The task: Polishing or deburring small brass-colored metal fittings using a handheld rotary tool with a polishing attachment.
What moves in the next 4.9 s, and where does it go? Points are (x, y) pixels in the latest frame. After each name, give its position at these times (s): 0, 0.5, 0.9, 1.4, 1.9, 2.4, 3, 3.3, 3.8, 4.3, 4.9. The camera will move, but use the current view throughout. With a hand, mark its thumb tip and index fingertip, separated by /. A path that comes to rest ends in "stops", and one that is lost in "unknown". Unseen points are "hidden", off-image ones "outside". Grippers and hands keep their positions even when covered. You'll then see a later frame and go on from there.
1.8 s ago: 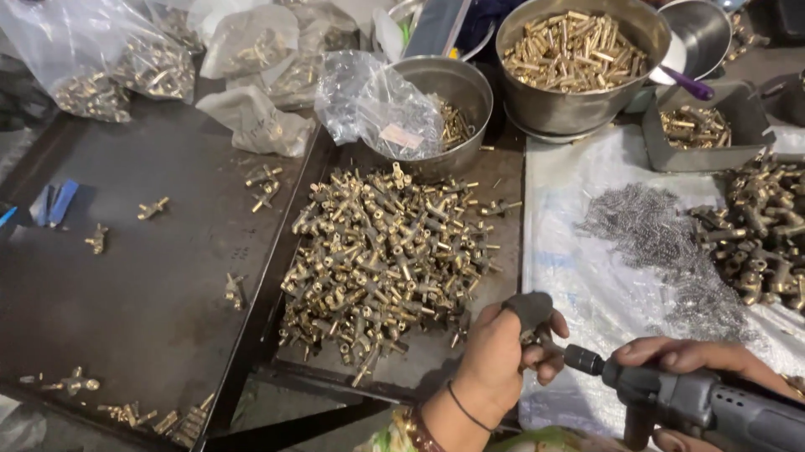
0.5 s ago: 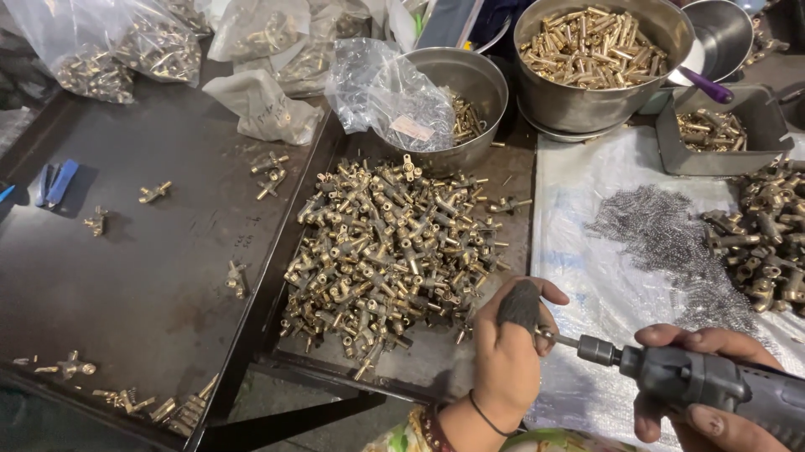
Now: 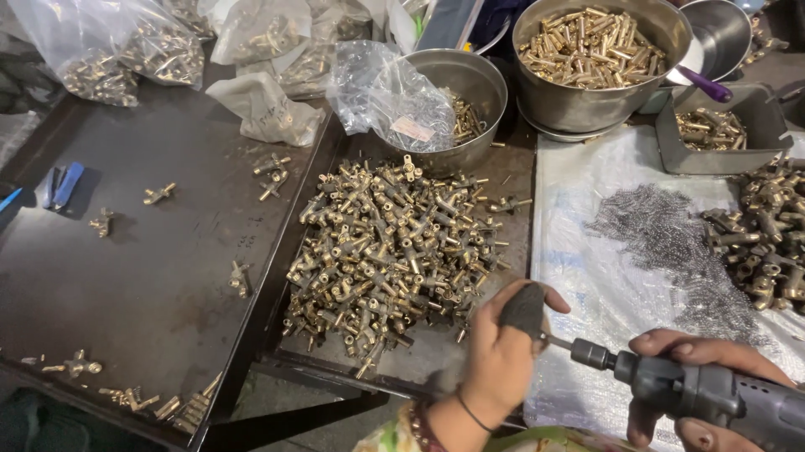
grey handheld rotary tool: (702, 393) (668, 404) (690, 402) (698, 418) (690, 438) (694, 448) (704, 426) (698, 442) (708, 418) (704, 422) (709, 414)
brass valve fitting: (537, 336) (132, 246) (94, 252) stops
brass valve fitting: hidden hidden hidden (534, 346) (531, 343) (538, 347) (218, 244) (120, 224) stops
left hand: (521, 301)/(548, 306) (395, 295)/(404, 253) (352, 263)/(360, 227) (532, 301)/(551, 334) (523, 293)/(555, 337) (533, 302)/(558, 333) (425, 265)/(435, 226) (507, 266)/(507, 262) (541, 314)/(541, 323) (534, 297)/(554, 340) (530, 317)/(555, 323)
right hand: (675, 414)/(678, 354) (641, 422)/(652, 363) (638, 415)/(654, 359) (651, 433)/(664, 370) (698, 437)/(668, 398) (690, 430)/(665, 420) (663, 441)/(687, 382) (679, 448)/(667, 398) (661, 432)/(680, 351) (663, 449)/(671, 378) (678, 428)/(683, 371)

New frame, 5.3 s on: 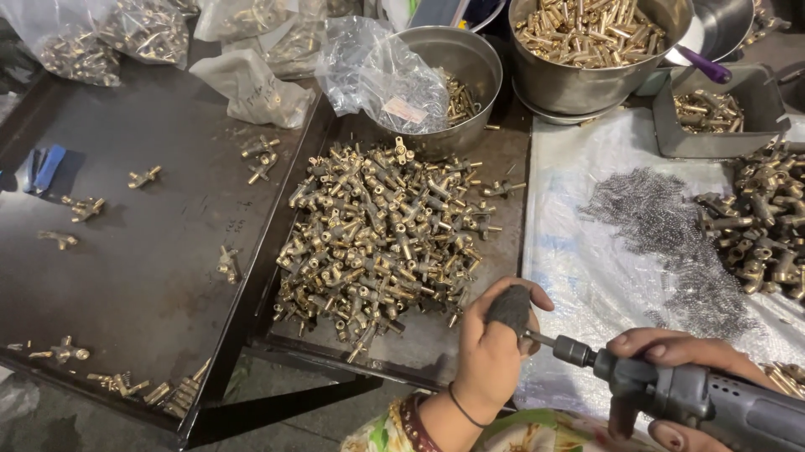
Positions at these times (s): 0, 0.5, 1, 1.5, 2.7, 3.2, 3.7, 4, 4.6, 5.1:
grey handheld rotary tool: (686, 394) (687, 404) (682, 403) (682, 414) (695, 399) (688, 394) (693, 380) (693, 393) (701, 402) (699, 393)
brass valve fitting: (525, 334) (524, 332) (521, 329) (526, 335) (92, 164) stops
brass valve fitting: hidden hidden hidden hidden (494, 240) (516, 329) (512, 329) (514, 331) (520, 338) (306, 280)
left hand: (519, 299)/(544, 307) (515, 296)/(540, 301) (514, 297)/(541, 301) (521, 294)/(546, 307) (477, 237)/(489, 228) (524, 288)/(539, 320) (516, 281)/(552, 324) (523, 287)/(559, 325) (533, 291)/(568, 323) (334, 224)/(325, 211)
right hand: (650, 413)/(650, 352) (654, 424)/(664, 361) (647, 425)/(653, 363) (654, 429)/(648, 367) (658, 419)/(661, 353) (644, 410)/(649, 343) (661, 408)/(664, 342) (666, 414)/(670, 346) (673, 423)/(671, 355) (670, 420)/(673, 355)

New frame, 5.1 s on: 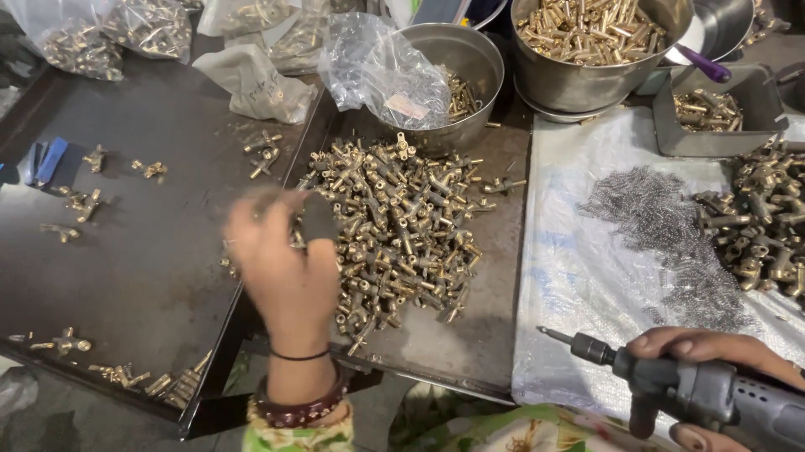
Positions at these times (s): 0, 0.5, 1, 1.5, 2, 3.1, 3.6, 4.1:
grey handheld rotary tool: (698, 392) (683, 399) (672, 390) (682, 397) (683, 413) (683, 419) (690, 417) (680, 424)
brass valve fitting: (306, 276) (114, 224) stops
brass valve fitting: hidden (501, 288) (515, 332) (507, 326) (512, 334) (508, 339) (292, 261) (105, 194)
left hand: (334, 221)/(326, 208) (491, 301)/(492, 291) (522, 295)/(521, 320) (501, 279)/(533, 322) (526, 291)/(554, 324) (526, 293)/(553, 327) (407, 269)/(425, 253) (500, 290)/(513, 276)
right hand: (669, 419)/(673, 353) (647, 425)/(647, 357) (632, 419)/(631, 350) (641, 422)/(647, 354) (685, 426)/(657, 362) (700, 428)/(669, 375) (698, 438)/(674, 375) (664, 445)/(659, 377)

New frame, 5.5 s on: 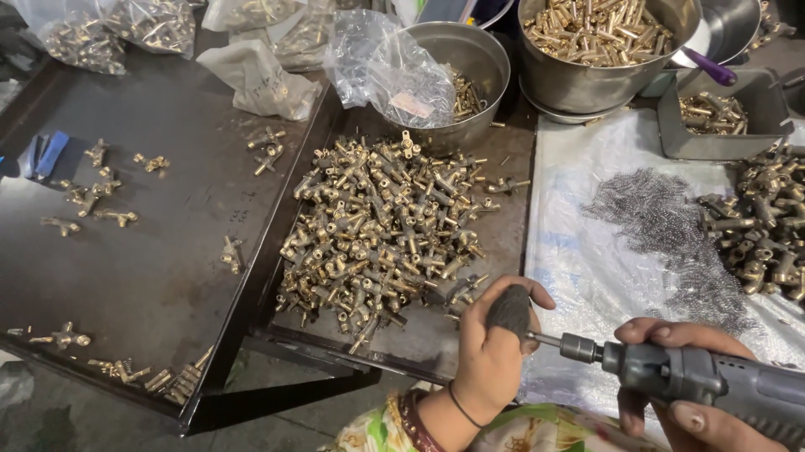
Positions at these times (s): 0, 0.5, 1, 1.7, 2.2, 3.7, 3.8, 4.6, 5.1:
grey handheld rotary tool: (692, 377) (686, 377) (680, 387) (683, 412) (677, 437) (673, 406) (677, 404) (630, 441) (613, 432)
brass valve fitting: (525, 336) (233, 222) (131, 186) (131, 186) (131, 186) hidden hidden hidden hidden
brass valve fitting: hidden hidden (508, 319) (519, 329) (522, 341) (137, 193) stops
brass valve fitting: hidden hidden hidden hidden hidden (511, 330) (512, 329) (524, 342) (520, 354)
left hand: (518, 299)/(545, 306) (420, 267)/(419, 237) (515, 293)/(520, 305) (520, 279)/(549, 323) (534, 304)/(557, 334) (514, 288)/(541, 321) (516, 286)/(543, 326) (538, 300)/(562, 341) (533, 311)/(553, 349)
right hand: (676, 398)/(662, 335) (660, 404)/(666, 340) (642, 409)/(648, 344) (680, 425)/(661, 364) (681, 432)/(638, 405) (631, 419)/(633, 358) (640, 418)/(639, 357) (658, 448)/(641, 443) outside

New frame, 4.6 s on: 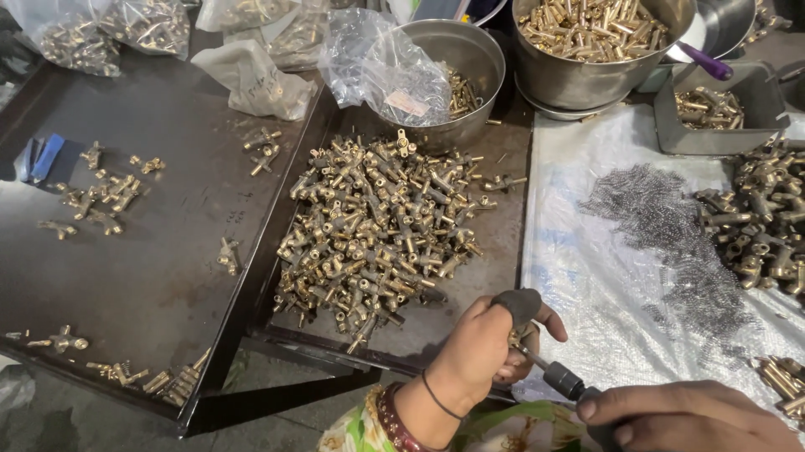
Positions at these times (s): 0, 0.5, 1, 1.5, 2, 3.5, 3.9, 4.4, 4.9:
grey handheld rotary tool: (623, 437) (605, 428) (663, 417) (631, 426) (664, 402) (671, 406) (676, 390) (660, 406) (671, 384)
brass valve fitting: (517, 339) (513, 352) (217, 244) hidden hidden hidden hidden hidden hidden
brass valve fitting: hidden hidden hidden hidden (498, 329) (510, 334) (206, 222) hidden hidden
brass valve fitting: hidden hidden hidden hidden hidden hidden hidden (489, 260) (508, 333)
left hand: (530, 297)/(554, 338) (526, 308)/(546, 346) (355, 263)/(353, 223) (480, 302)/(477, 295) (497, 296)/(509, 286) (519, 303)/(547, 321) (396, 239)/(393, 211) (474, 261)/(487, 250) (516, 288)/(535, 321)
right hand: (650, 443)/(634, 438) outside/(624, 450) (669, 426)/(634, 395) (640, 424)/(604, 399) (627, 414)/(626, 357) (664, 435)/(649, 367) (636, 409)/(644, 347) (677, 399)/(632, 360) (636, 410)/(636, 343)

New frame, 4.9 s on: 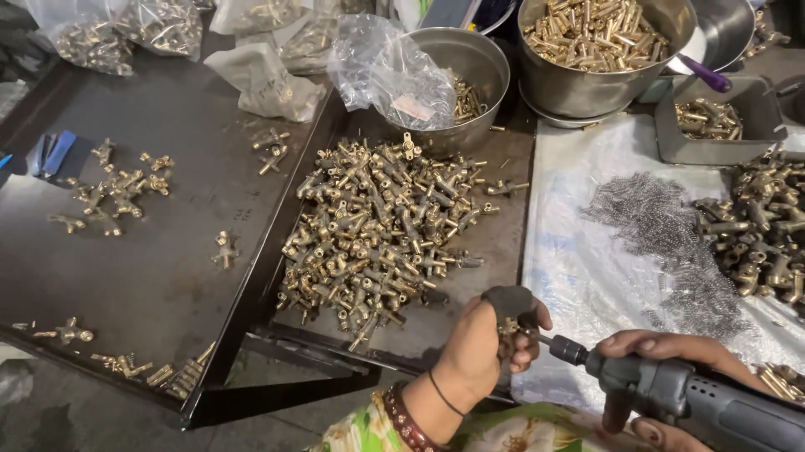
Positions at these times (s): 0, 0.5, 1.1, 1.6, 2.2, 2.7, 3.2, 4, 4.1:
grey handheld rotary tool: (673, 389) (673, 412) (650, 434) (678, 417) (662, 422) (654, 426) (681, 408) (596, 432) (595, 435)
brass valve fitting: (512, 334) (514, 327) (514, 339) (351, 256) (173, 164) stops
brass valve fitting: hidden hidden hidden hidden (497, 302) (507, 313) (520, 326) (518, 350) (518, 353)
left hand: (521, 290)/(539, 323) (516, 277)/(541, 328) (528, 296)/(548, 333) (387, 260)/(389, 249) (485, 296)/(492, 290) (510, 297)/(515, 285) (525, 285)/(546, 330) (533, 316)/(542, 349) (531, 326)/(543, 352)
right hand: (637, 415)/(639, 348) (675, 418)/(649, 361) (674, 430)/(643, 411) (688, 424)/(661, 377) (633, 433)/(631, 378) (627, 435)/(620, 379) (648, 430)/(641, 365) outside/(586, 437) outside/(580, 436)

